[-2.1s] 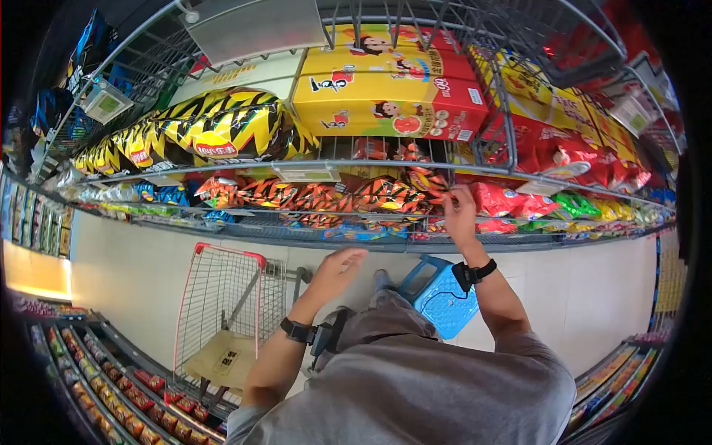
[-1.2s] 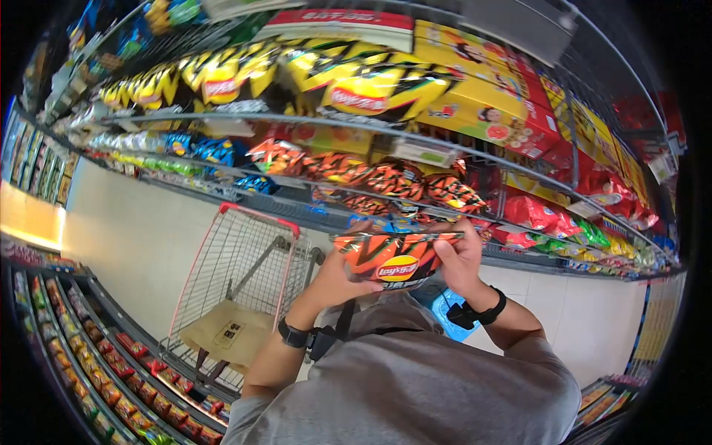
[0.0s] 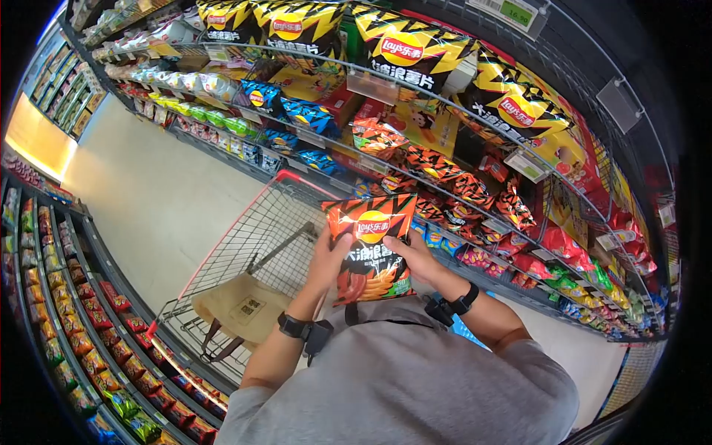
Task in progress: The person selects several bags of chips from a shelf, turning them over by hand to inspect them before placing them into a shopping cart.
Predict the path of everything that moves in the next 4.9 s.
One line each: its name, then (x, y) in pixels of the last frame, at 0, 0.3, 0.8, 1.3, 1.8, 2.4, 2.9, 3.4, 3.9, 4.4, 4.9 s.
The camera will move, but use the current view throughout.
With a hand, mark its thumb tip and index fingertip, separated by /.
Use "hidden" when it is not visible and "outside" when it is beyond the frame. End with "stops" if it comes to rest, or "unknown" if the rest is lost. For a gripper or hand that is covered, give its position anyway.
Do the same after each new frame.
orange and black Lay's chip bag: (370, 249) (367, 249) (370, 224) (328, 236) (349, 249) (350, 251) (346, 247) (348, 238) (345, 241) (342, 242) (335, 236)
left hand: (350, 234)/(346, 217) (342, 220)/(344, 216) (343, 246)/(341, 229) (327, 243)/(315, 227) (338, 258)/(324, 228) (343, 256)/(338, 236) (333, 243)/(325, 223) (334, 240)/(337, 233) (334, 245)/(335, 236) (329, 245)/(330, 237) (323, 248)/(303, 233)
right hand: (386, 238)/(385, 223) (380, 244)/(378, 228) (380, 220)/(384, 204) (362, 259)/(356, 227) (363, 241)/(366, 218) (374, 237)/(374, 218) (361, 250)/(361, 230) (365, 249)/(359, 242) (364, 251)/(357, 243) (361, 259)/(354, 246) (343, 242)/(339, 233)

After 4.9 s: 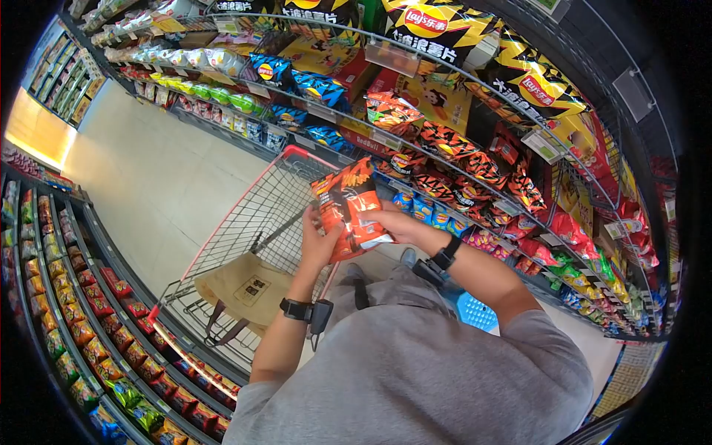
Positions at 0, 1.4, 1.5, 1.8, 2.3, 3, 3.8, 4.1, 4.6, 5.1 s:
orange and black Lay's chip bag: (350, 209) (324, 255) (323, 251) (315, 234) (315, 237) (305, 234) stops
orange and black Lay's chip bag: (526, 188) (526, 188) (526, 188) (526, 188) (526, 188) (526, 188) (546, 199) (557, 220) (452, 212) (409, 214)
left hand: (337, 223)/(315, 207) (309, 254)/(310, 259) (306, 252)/(302, 255) (303, 240)/(292, 234) (313, 241)/(302, 228) (445, 214)/(449, 201) (540, 188)/(542, 184) (555, 193)/(552, 193) (443, 157)/(444, 158) (405, 207)/(396, 191)
right hand: (359, 216)/(354, 207) (329, 246)/(336, 238) (328, 245)/(335, 237) (349, 240)/(349, 236) (449, 242)/(443, 243) (521, 235)/(522, 228) (570, 210)/(570, 210) (586, 226)/(586, 209) (469, 224)/(463, 202) (432, 198)/(417, 203)

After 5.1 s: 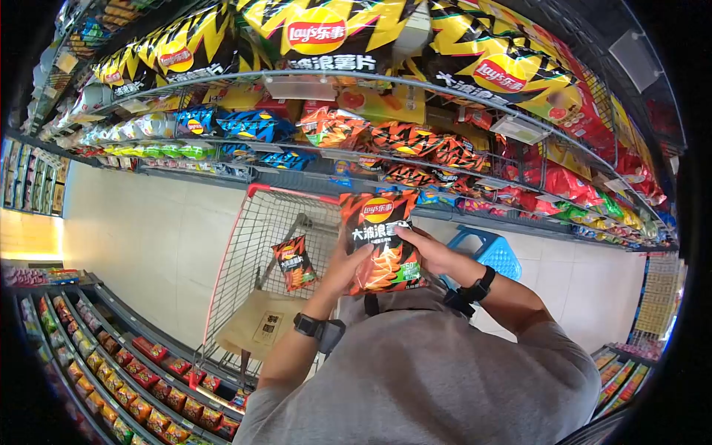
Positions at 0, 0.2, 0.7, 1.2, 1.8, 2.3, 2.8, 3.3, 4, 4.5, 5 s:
orange and black Lay's chip bag: (382, 241) (406, 240) (459, 231) (461, 219) (460, 226) (413, 235) (457, 248) (439, 251) (422, 248) (361, 240) (269, 257)
left hand: (372, 246)/(361, 223) (406, 250)/(390, 223) (462, 245)/(446, 217) (465, 224)/(444, 205) (457, 242)/(440, 222) (425, 254)/(400, 233) (466, 277)/(446, 240) (437, 245)/(424, 233) (416, 251)/(401, 239) (349, 262)/(335, 246) (272, 266)/(269, 260)
right hand: (398, 226)/(386, 228) (428, 214)/(412, 217) (490, 202)/(475, 201) (487, 221)/(470, 214) (483, 244)/(469, 231) (473, 279)/(457, 239) (483, 235)/(478, 217) (464, 254)/(445, 243) (445, 244)/(428, 239) (368, 244)/(359, 223) (282, 253)/(281, 237)

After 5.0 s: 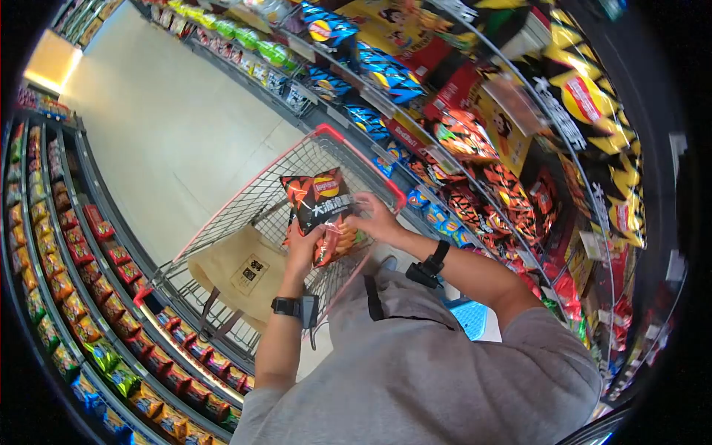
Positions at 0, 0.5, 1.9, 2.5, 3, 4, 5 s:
orange and black Lay's chip bag: (323, 214) (338, 240) hidden hidden (314, 246) stops
orange and black Lay's chip bag: (510, 195) (510, 195) (508, 211) (501, 270) (485, 280) (481, 270) (462, 265)
left hand: (322, 226)/(318, 217) (322, 242)/(321, 242) (528, 247)/(538, 235) (540, 278)/(551, 263) (525, 295)/(525, 290) (519, 311)/(511, 288) (488, 317)/(484, 287)
right hand: (348, 220)/(349, 201) (344, 241)/(346, 234) (540, 253)/(542, 249) (558, 308)/(557, 307) (553, 304)/(553, 304) (534, 308)/(521, 292) (506, 307)/(499, 291)

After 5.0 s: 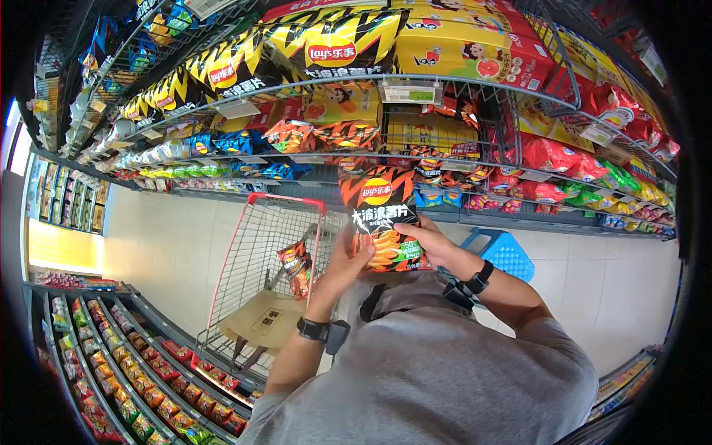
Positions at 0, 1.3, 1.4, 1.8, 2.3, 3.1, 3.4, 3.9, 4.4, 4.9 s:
orange and black Lay's chip bag: (384, 220) (389, 233) (387, 232) (386, 228) (387, 225) (352, 229) (328, 232) (290, 231) (269, 253) (286, 264)
left hand: (370, 247)/(353, 224) (382, 250)/(364, 220) (383, 245)/(363, 215) (377, 229)/(368, 215) (372, 229)/(365, 217) (337, 232)/(333, 220) (313, 235)/(311, 227) (281, 247)/(275, 237) (263, 259)/(263, 255) (266, 259)/(279, 265)
right hand: (396, 227)/(393, 218) (408, 214)/(405, 196) (407, 213)/(405, 196) (407, 214)/(401, 195) (402, 210)/(392, 217) (362, 229)/(355, 222) (335, 229)/(331, 223) (287, 233)/(291, 221) (269, 248)/(283, 246) (290, 260)/(296, 259)

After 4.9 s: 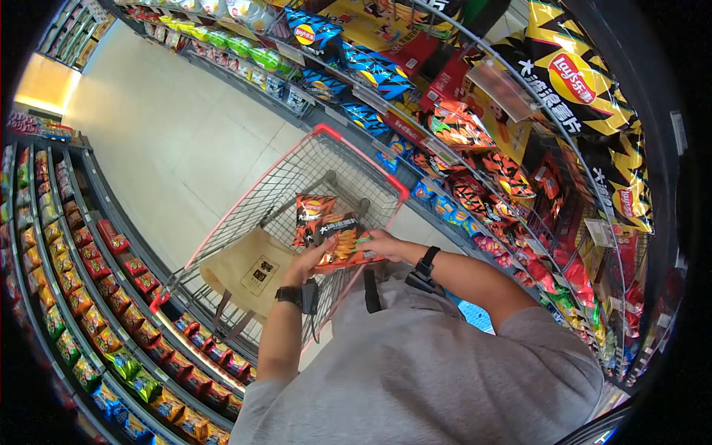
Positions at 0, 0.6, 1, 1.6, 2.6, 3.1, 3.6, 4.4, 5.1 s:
orange and black Lay's chip bag: (340, 243) (339, 243) (342, 232) hidden (416, 285) stops
orange and black Lay's chip bag: (508, 175) (508, 175) (508, 175) (533, 198) (536, 298) (503, 282) (485, 275) (493, 268) (492, 291)
left hand: (334, 238)/(332, 241) (327, 233)/(324, 227) (343, 217)/(341, 202) (504, 223)/(512, 201) (545, 296)/(549, 290) (540, 283)/(541, 265) (489, 301)/(481, 265) (509, 300)/(507, 259) (491, 312)/(492, 282)
right hand: (356, 247)/(356, 243) (387, 240)/(383, 236) (527, 214)/(534, 208) (559, 226)/(559, 225) (574, 287)/(573, 284) (515, 312)/(519, 261) (519, 301)/(506, 276) (507, 314)/(518, 277) (540, 292)/(538, 278)

